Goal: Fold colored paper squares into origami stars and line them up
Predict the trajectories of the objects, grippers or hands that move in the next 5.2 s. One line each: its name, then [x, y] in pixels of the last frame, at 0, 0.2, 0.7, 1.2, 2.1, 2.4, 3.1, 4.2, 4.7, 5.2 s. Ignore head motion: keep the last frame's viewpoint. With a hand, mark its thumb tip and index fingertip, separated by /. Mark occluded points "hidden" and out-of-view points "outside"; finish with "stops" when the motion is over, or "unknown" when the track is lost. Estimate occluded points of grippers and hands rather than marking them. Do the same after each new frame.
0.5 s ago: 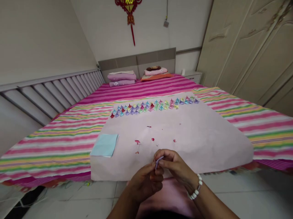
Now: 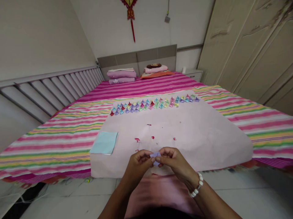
small lavender origami star: [156, 158] [155, 158] [155, 156] [154, 155] [156, 159] [156, 156] [156, 159] [157, 146] [157, 139] [155, 133]
left hand: [156, 158]/[154, 157] [155, 156]/[154, 158] [155, 155]/[153, 157] [155, 155]/[154, 156] [155, 156]/[158, 158] [157, 157]/[156, 157] [156, 155]/[156, 158] [155, 142]/[155, 151] [155, 140]/[158, 137] [153, 133]/[154, 134]
right hand: [156, 158]/[157, 158] [156, 157]/[156, 156] [157, 157]/[157, 155] [156, 157]/[157, 153] [158, 157]/[159, 154] [159, 153]/[157, 149] [156, 155]/[157, 157] [158, 143]/[161, 146] [158, 135]/[160, 139] [157, 130]/[157, 130]

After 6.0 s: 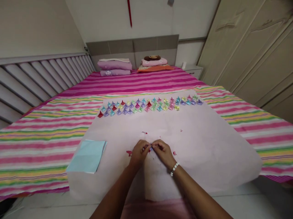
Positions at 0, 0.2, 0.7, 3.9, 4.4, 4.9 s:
right hand: [153, 146]/[152, 147] [154, 145]/[153, 147] [156, 146]/[154, 147] [177, 107]/[178, 104] [176, 107]/[177, 105] [175, 110]/[177, 109]

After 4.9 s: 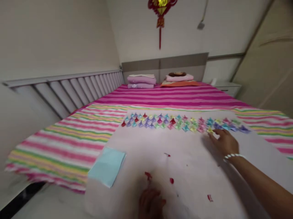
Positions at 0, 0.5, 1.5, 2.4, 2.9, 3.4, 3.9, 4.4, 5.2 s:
light blue paper square: [108, 165] [108, 165] [107, 164] [85, 161] outside outside outside outside outside
left hand: [153, 201]/[158, 201] [114, 173]/[109, 164] [115, 173]/[111, 163] [83, 164]/[87, 164] outside [135, 201]/[143, 186] outside outside outside
right hand: [208, 133]/[210, 133] [180, 193]/[180, 182] [173, 187]/[173, 178] [172, 188]/[173, 178] [192, 201]/[171, 206] outside outside outside outside

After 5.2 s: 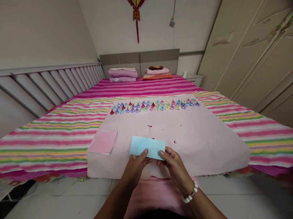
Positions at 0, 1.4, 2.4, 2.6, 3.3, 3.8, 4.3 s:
light blue paper square: [147, 148] [154, 154] [158, 162] [157, 160] [158, 164] [161, 165] [157, 157]
left hand: [150, 149]/[151, 149] [156, 157]/[155, 158] [155, 159]/[151, 156] [153, 158]/[150, 153] [154, 159]/[153, 161] [155, 160]/[151, 166] [153, 157]/[150, 163]
right hand: [160, 151]/[158, 151] [157, 157]/[158, 157] [161, 152]/[161, 154] [161, 152]/[162, 143] [160, 156]/[161, 152] [163, 146]/[164, 149] [156, 156]/[162, 162]

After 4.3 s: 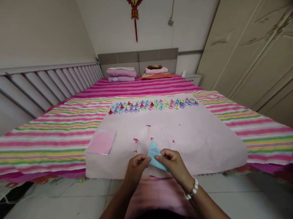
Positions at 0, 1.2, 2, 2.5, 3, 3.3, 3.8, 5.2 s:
light blue paper square: [156, 156] [156, 163] [158, 166] [159, 166] [159, 164] [159, 161] [158, 159] [155, 161]
left hand: [151, 157]/[149, 163] [149, 160]/[149, 166] [152, 161]/[152, 168] [152, 162]/[154, 168] [152, 160]/[151, 166] [152, 154]/[155, 157] [158, 157]/[157, 148] [152, 159]/[152, 146]
right hand: [154, 155]/[160, 161] [157, 154]/[155, 157] [157, 154]/[155, 148] [158, 153]/[155, 149] [157, 158]/[155, 150] [157, 158]/[156, 158] [158, 156]/[150, 153] [162, 158]/[153, 153]

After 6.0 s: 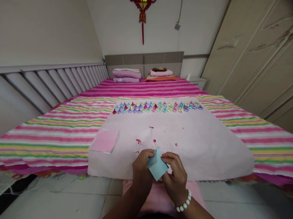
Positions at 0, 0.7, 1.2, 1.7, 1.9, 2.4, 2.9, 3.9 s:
light blue paper square: [157, 165] [159, 165] [156, 163] [157, 161] [156, 164] [159, 156] [156, 152] [156, 150]
left hand: [155, 160]/[155, 157] [154, 166]/[160, 150] [151, 158]/[154, 150] [157, 156]/[155, 146] [155, 152]/[154, 155] [154, 161]/[151, 169] [154, 153]/[152, 161] [153, 151]/[156, 157]
right hand: [165, 164]/[160, 161] [164, 162]/[158, 157] [163, 165]/[157, 158] [155, 157]/[158, 161] [155, 158]/[155, 161] [163, 150]/[166, 153] [160, 152]/[161, 154] [164, 159]/[159, 151]

